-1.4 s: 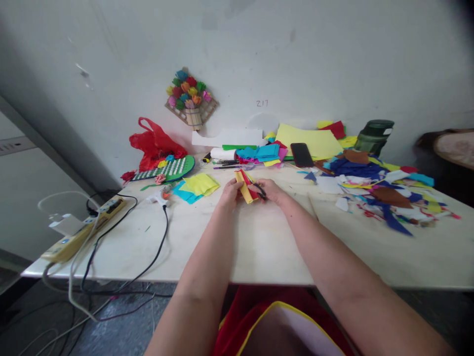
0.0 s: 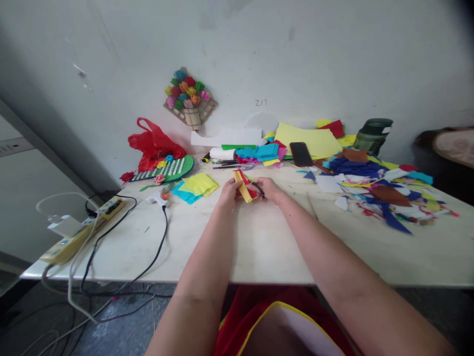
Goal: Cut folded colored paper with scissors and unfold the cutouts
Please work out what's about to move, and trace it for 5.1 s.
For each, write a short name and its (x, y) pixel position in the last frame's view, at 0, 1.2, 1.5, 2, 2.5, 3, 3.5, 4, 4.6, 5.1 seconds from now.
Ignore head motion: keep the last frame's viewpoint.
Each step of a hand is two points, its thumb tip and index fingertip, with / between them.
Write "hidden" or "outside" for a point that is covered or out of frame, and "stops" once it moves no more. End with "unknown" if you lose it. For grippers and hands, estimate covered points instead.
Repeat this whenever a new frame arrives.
left hand: (243, 182)/(243, 178) (244, 183)/(244, 179) (244, 183)/(245, 180) (245, 184)/(246, 181) (244, 185)/(243, 182) (239, 176)/(240, 178) (237, 175)/(237, 175) (237, 174)/(237, 171) (237, 174)/(238, 175) (238, 174)/(240, 174)

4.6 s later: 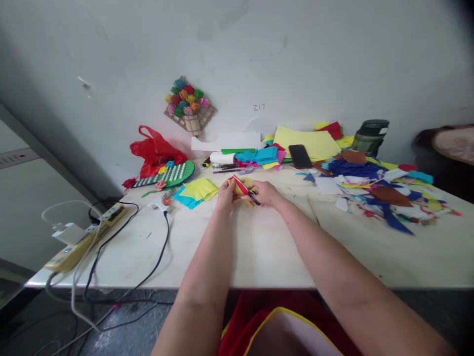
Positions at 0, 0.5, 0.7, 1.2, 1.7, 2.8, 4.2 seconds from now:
right hand: (244, 197)/(247, 192) (244, 195)/(249, 190) (243, 195)/(248, 189) (242, 194)/(247, 189) (243, 194)/(247, 189) (243, 187)/(251, 192) (243, 187)/(250, 191)

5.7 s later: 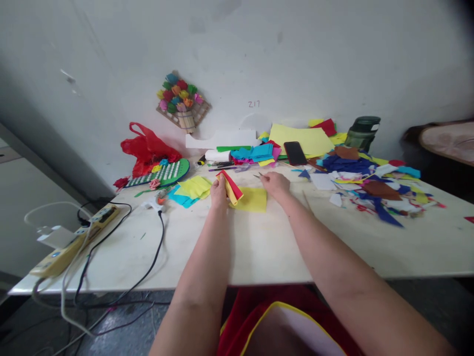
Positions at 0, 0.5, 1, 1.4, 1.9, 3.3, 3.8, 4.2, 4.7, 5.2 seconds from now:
black-handled scissors: (264, 179) (273, 184) stops
red paper sheet: (233, 186) (238, 185) (243, 180) (242, 179) (244, 181) (235, 177) (233, 176) (233, 177) (233, 179) (239, 182)
yellow paper sheet: (230, 193) (236, 191) (234, 181) (234, 181) (239, 182) (240, 194) (240, 193) (241, 192) (239, 193) (244, 196)
left hand: (223, 173)/(226, 181) (230, 172)/(231, 183) (241, 177)/(238, 181) (238, 181)/(226, 175) (244, 178)/(238, 181) (230, 175)/(231, 175) (229, 175)/(229, 175) (228, 175)/(229, 175) (231, 175)/(230, 175) (238, 178)/(237, 178)
right hand: (261, 177)/(263, 181) (240, 190)/(242, 192) (248, 182)/(248, 184) (249, 180)/(250, 184) (247, 181)/(250, 184) (246, 179)/(248, 172) (246, 189)/(240, 172) (245, 191)/(239, 174) (247, 184)/(240, 174) (250, 185)/(243, 175)

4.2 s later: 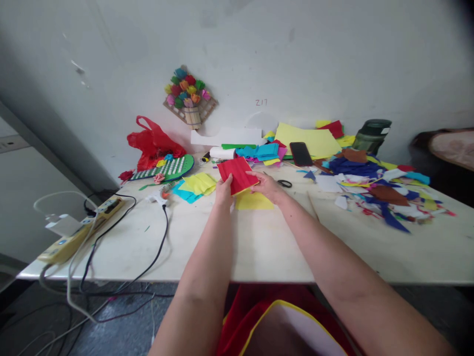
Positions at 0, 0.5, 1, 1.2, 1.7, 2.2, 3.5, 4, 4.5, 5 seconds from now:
red paper sheet: (238, 175) (238, 176) (244, 179) (251, 180) (256, 176) (254, 177) (263, 175) (272, 163) (265, 162) hidden
yellow paper sheet: (245, 190) (243, 191) (248, 194) (243, 191) (251, 188) hidden (254, 197) (250, 190) (251, 188) (251, 181)
yellow paper sheet: (254, 201) (254, 201) (254, 201) (254, 201) (254, 201) (254, 201) (254, 201) (253, 197) (253, 194) (256, 185)
left hand: (233, 172)/(234, 173) (236, 173)/(235, 173) (243, 176)/(242, 176) (242, 173)/(247, 176) (251, 187)/(251, 180) unknown
right hand: (250, 189)/(244, 172) (252, 182)/(246, 172) (254, 183)/(248, 173) (257, 176)/(254, 174) (263, 172)/(260, 174) (260, 173)/(260, 174) (268, 171)/(265, 168) (270, 167)/(275, 155) (259, 173)/(267, 155) unknown

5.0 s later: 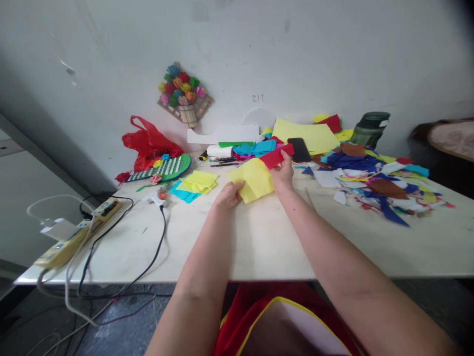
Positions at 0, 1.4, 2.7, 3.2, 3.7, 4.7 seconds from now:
red paper sheet: hidden (273, 168) (247, 182) stops
yellow paper sheet: (249, 179) (244, 184) (245, 199) stops
yellow paper sheet: (253, 183) (247, 188) (254, 198) stops
left hand: (246, 182)/(247, 178) (238, 181)/(243, 176) (236, 180)/(243, 175) (228, 171)/(244, 173) (236, 177)/(241, 176) (238, 179)/(242, 175)

